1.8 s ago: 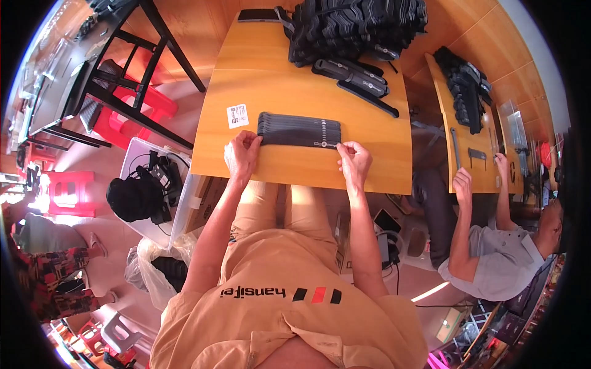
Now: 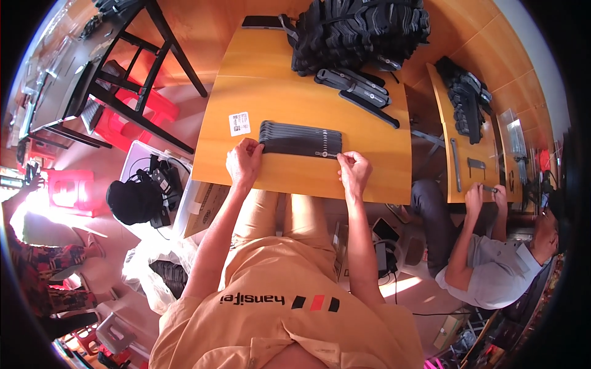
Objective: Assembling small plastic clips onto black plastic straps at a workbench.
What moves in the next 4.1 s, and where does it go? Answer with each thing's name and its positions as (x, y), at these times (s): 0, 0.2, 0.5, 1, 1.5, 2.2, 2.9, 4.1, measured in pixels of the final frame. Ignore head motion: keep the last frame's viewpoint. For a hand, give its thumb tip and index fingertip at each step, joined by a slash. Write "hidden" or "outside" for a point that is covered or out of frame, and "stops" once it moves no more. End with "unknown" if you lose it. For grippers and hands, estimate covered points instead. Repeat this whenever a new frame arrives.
right hand: (340, 153)/(341, 158) (340, 153)/(342, 157) (340, 153)/(341, 156) (340, 153)/(341, 156) (340, 153)/(342, 157) (340, 152)/(342, 157) (350, 152)/(351, 151) (307, 153)/(320, 127)

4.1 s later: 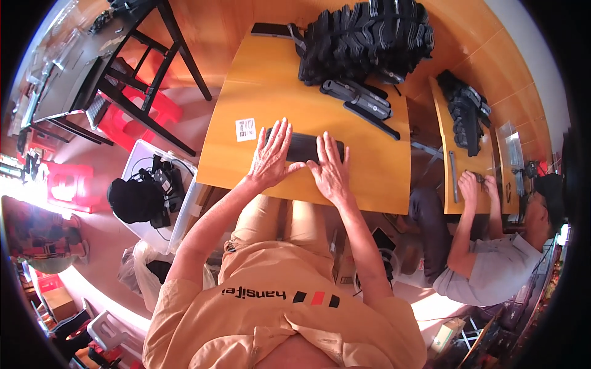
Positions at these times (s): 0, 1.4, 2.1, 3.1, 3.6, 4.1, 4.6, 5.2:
flat panel of overlapping black straps: (304, 148) (304, 150) (305, 150) (320, 148) (290, 161) (300, 168) stops
left hand: (306, 166)/(289, 126) (280, 127)/(267, 136) (280, 125)/(273, 135) (257, 98)/(245, 121) (233, 127)/(243, 142) (247, 141)/(267, 151) (254, 139)/(264, 151) (253, 140)/(256, 150)
right hand: (310, 162)/(323, 137) (351, 158)/(356, 151) (347, 157)/(356, 150) (375, 154)/(364, 147) (356, 142)/(341, 150) (358, 146)/(358, 167) (358, 144)/(360, 169) (364, 145)/(363, 169)

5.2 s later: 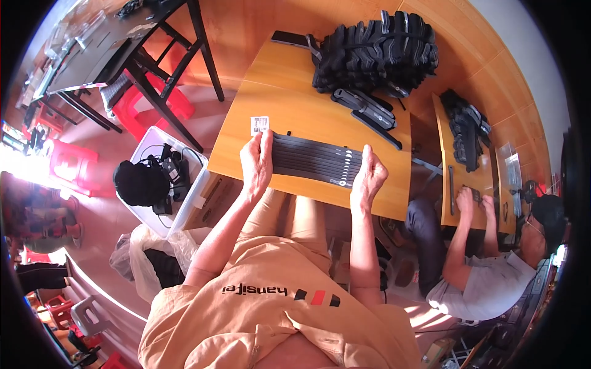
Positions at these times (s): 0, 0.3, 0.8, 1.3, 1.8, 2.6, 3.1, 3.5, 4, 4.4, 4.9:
flat panel of overlapping black straps: (314, 160) (309, 160) (308, 145) (276, 117) (272, 86) (269, 88) stops
left hand: (269, 132)/(270, 143) (263, 129)/(271, 143) (252, 139)/(270, 138) (245, 111)/(247, 104) (246, 89)/(244, 83) (276, 99)/(273, 80) (327, 71)/(311, 73) (335, 61)/(322, 66) (340, 60)/(326, 64) (343, 56)/(335, 60) (340, 70)/(321, 56)
right hand: (369, 146)/(367, 169) (366, 144)/(362, 168) (360, 139)/(350, 154) (311, 135)/(310, 125) (300, 108)/(294, 97) (335, 133)/(333, 126) (430, 87)/(436, 84) (448, 60)/(440, 65) (450, 67)/(437, 67) (450, 66)/(442, 72) (400, 121)/(405, 123)

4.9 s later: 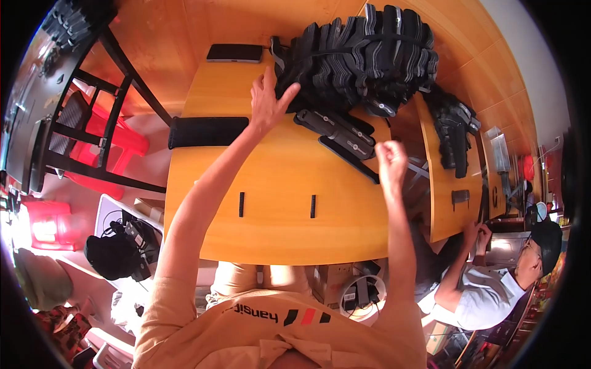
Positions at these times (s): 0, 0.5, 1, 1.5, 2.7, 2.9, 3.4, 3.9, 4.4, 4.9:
narrow stack of black straps: (350, 159) (349, 161) (355, 189) (286, 255) (207, 316) (219, 321) (221, 323) (226, 323) (253, 340) (263, 351)
left hand: (294, 89)/(266, 72) (340, 145)/(356, 126) (344, 143)/(353, 121) (278, 248)/(283, 219) (236, 294)/(252, 287) (247, 287)/(260, 281) (253, 283)/(261, 278) (256, 281)/(265, 278) (277, 295)/(265, 288) (270, 294)/(268, 297)
right hand: (378, 142)/(384, 143) (348, 166)/(358, 159) (359, 204)/(371, 199) (309, 258)/(291, 260) (269, 302)/(266, 301) (270, 300)/(267, 300) (274, 297)/(271, 300) (277, 288)/(274, 288) (280, 294)/(278, 295) (281, 300)/(283, 296)

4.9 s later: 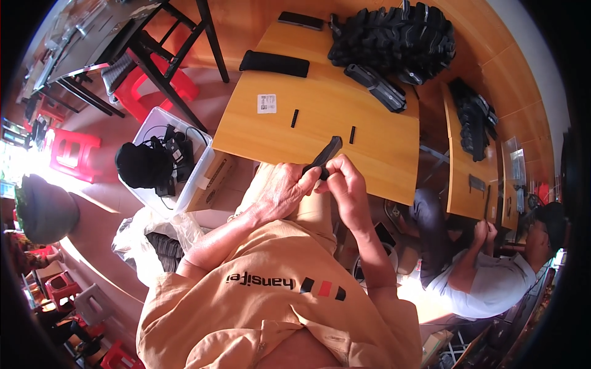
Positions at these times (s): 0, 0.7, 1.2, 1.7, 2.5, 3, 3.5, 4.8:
narrow stack of black straps: (323, 157) (274, 164) (230, 118) (265, 97) stops
single black strap with white logo: hidden (389, 165) (396, 179) (389, 177) (319, 154) (299, 90) (307, 112) (325, 121)
left hand: (315, 172)/(310, 183) (214, 151)/(193, 174) (222, 139)/(232, 152) (237, 144)/(240, 167) (288, 153)/(293, 151) (274, 96)/(278, 95) (282, 112)/(285, 111) (294, 109)/(289, 108)
right hand: (327, 173)/(327, 176) (435, 161)/(431, 172) (439, 159)/(433, 166) (411, 173)/(408, 171) (355, 155)/(354, 153) (317, 143)/(330, 123) (335, 158)/(342, 142) (358, 126)/(359, 126)

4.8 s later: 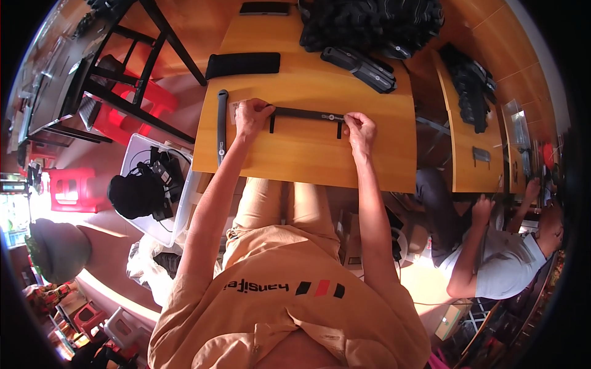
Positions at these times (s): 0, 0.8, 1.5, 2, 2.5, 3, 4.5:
narrow stack of black straps: (222, 127) (222, 127) (222, 127) (222, 127) (222, 127) (222, 127) (195, 137)
left hand: (272, 108)/(267, 108) (272, 107)/(265, 106) (272, 107)/(266, 105) (272, 107)/(266, 105) (269, 106)/(264, 105) (288, 123)/(282, 100) (217, 147)/(206, 147)
right hand: (345, 114)/(346, 114) (344, 114)/(344, 115) (345, 115)/(345, 118) (344, 116)/(346, 118) (343, 116)/(345, 118) (324, 123)/(328, 109) (347, 130)/(353, 117)

